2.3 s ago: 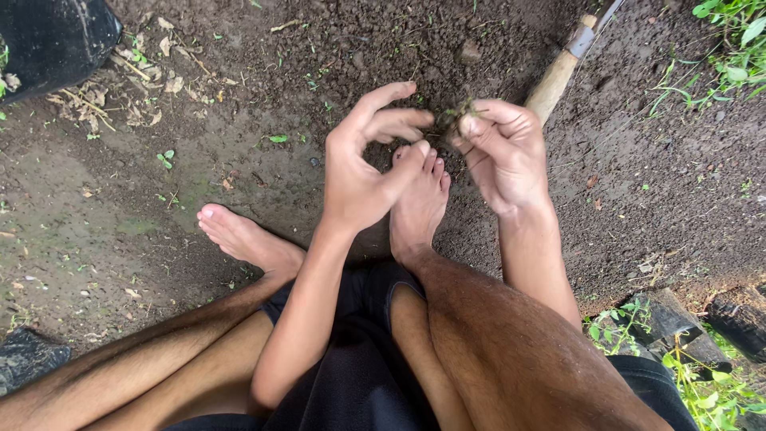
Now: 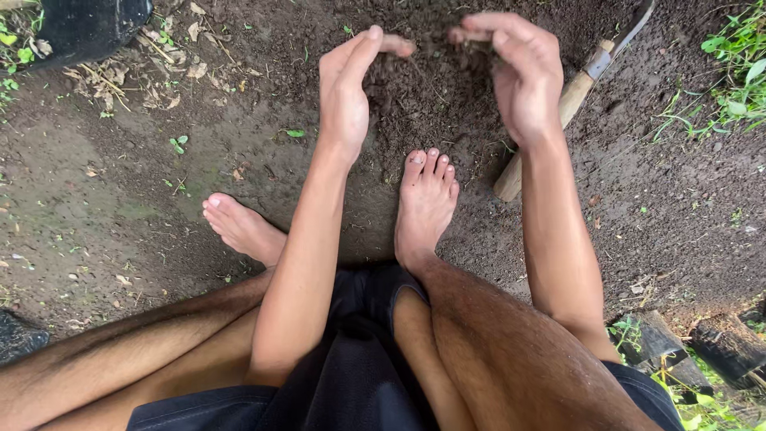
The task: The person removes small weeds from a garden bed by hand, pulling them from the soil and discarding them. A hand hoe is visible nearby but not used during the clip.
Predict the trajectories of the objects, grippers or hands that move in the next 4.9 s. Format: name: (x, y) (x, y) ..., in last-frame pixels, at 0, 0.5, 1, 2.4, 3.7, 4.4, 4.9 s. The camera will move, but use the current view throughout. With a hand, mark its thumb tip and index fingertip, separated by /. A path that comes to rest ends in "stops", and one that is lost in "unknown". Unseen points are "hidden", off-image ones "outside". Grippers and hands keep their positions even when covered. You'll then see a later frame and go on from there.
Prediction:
right hand: (498, 37)/(471, 25) (499, 69)/(504, 46) (488, 88)/(495, 73) (459, 153)/(461, 143) (513, 92)/(541, 56) (447, 82)/(448, 55) (443, 78)/(418, 61)

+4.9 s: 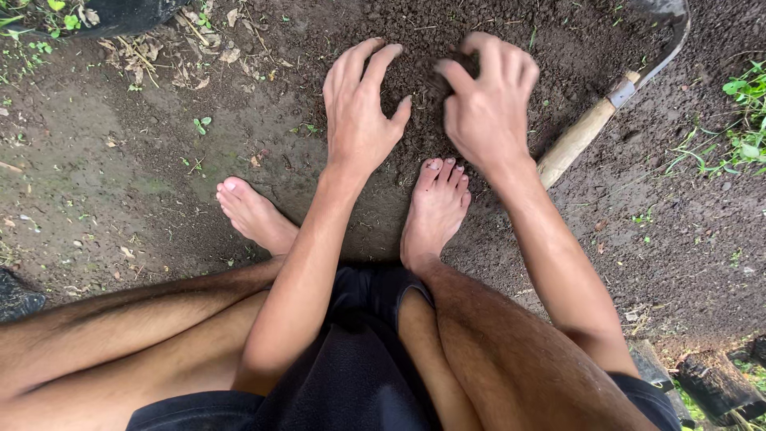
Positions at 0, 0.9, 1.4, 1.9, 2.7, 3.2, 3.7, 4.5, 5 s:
hand hoe with wooden handle: (614, 101) (614, 101) (614, 101) (614, 101) (598, 296) (471, 225) (537, 200) (529, 194) (529, 194)
small green weed sprig: hidden hidden hidden hidden hidden (474, 162) (474, 162) (488, 170) (482, 172)
left hand: (407, 100)/(395, 46) (409, 145)/(413, 102) (418, 51)/(408, 11) (334, 88)/(336, 76) (384, 206)/(408, 228) unknown
right hand: (468, 93)/(446, 74) (479, 119)/(482, 101) (485, 128)/(491, 92) unknown

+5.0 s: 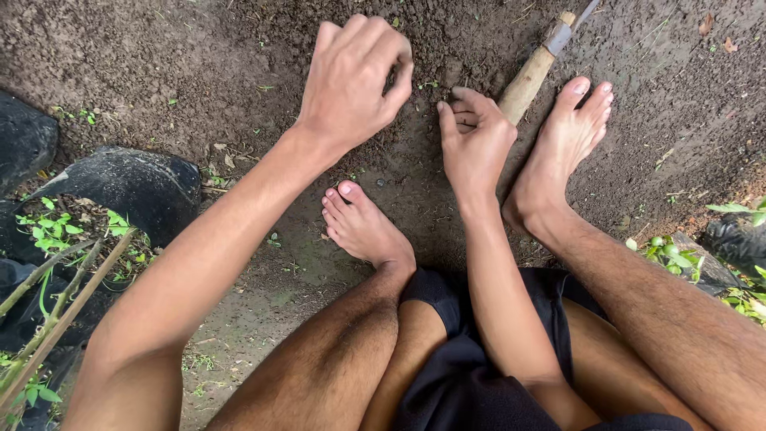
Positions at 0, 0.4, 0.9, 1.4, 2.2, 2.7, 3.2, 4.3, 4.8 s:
small green weed sprig: (460, 74) (455, 80) (460, 50) hidden hidden hidden hidden hidden hidden
left hand: (402, 68)/(398, 66) (420, 94)/(418, 87) (438, 74)/(440, 58) (444, 35)/outside (357, 2)/(359, 3) outside (420, 15)/(430, 17) (406, 14)/outside (418, 38)/outside
right hand: (445, 105)/(456, 91) (453, 90)/(459, 87) (451, 74)/(454, 63) outside outside unknown

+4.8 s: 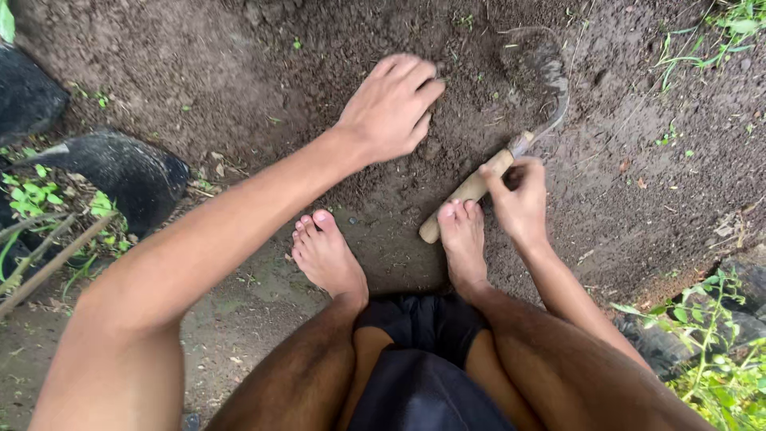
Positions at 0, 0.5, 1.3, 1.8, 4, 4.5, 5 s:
hand hoe with wooden handle: (512, 151) (569, 33) (571, 23) stops
small bunch of green weeds: hidden hidden (475, 89) (531, 152) (453, 122) (457, 82) (462, 36)
left hand: (422, 119)/(438, 78) (389, 129)/(391, 109) (402, 140)/(407, 123) (421, 266)/(457, 218) (419, 80)/(404, 75) (410, 69)/(405, 54) (410, 81)/(409, 67)
right hand: (490, 167)/(510, 169) (552, 66)/(563, 55) (470, 100)/(475, 96) (527, 160)/(524, 154) (469, 121)/(471, 124) unknown

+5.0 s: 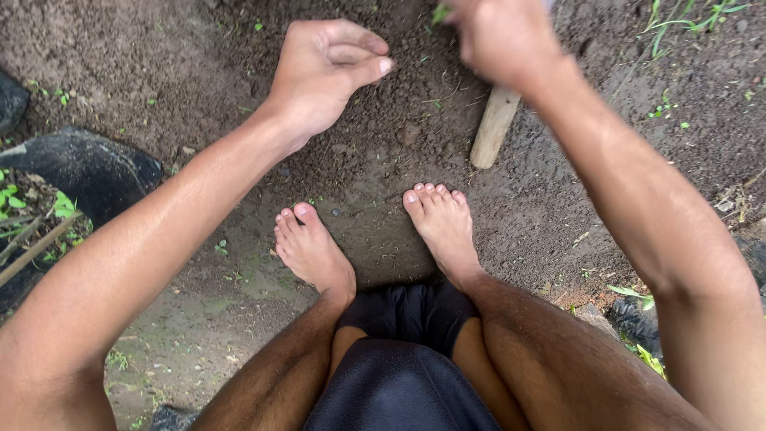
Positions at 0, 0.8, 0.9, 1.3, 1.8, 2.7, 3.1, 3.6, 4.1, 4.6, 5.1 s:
small bunch of green weeds: (440, 14) (422, 153) (415, 159) (416, 146) (425, 119) hidden hidden hidden hidden hidden hidden
left hand: (386, 64)/(385, 49) (419, 148)/(424, 126) (410, 157)/(414, 120) (410, 150)/(411, 119) (411, 129)/(422, 81) (292, 31)/outside (302, 9)/outside (314, 3)/outside (294, 22)/(302, 21) (378, 92)/(395, 74) (376, 169)/(404, 132)
right hand: (465, 15)/(450, 17) (434, 154)/(438, 134) (427, 164)/(426, 150) (425, 160)/(422, 147) (441, 121)/(439, 110) (454, 68)/(456, 49) outside outside (461, 4)/outside (397, 92)/(396, 79) outside

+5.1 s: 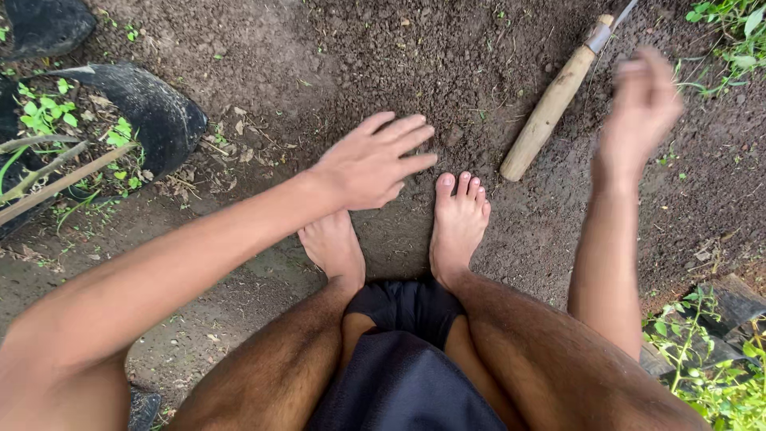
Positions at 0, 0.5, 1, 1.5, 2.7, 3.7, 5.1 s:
left hand: (399, 181)/(431, 152) (364, 152)/(388, 110) (358, 138)/(379, 106) (357, 138)/(378, 105) (356, 134)/(374, 104) (353, 132)/(367, 110) (352, 132)/(365, 109)
right hand: (627, 69)/(631, 47) (513, 108)/(561, 56) (446, 110)/(446, 90) (493, 72)/(498, 41) (471, 123)/(473, 117) (493, 129)/(493, 116) (488, 123)/(485, 118)

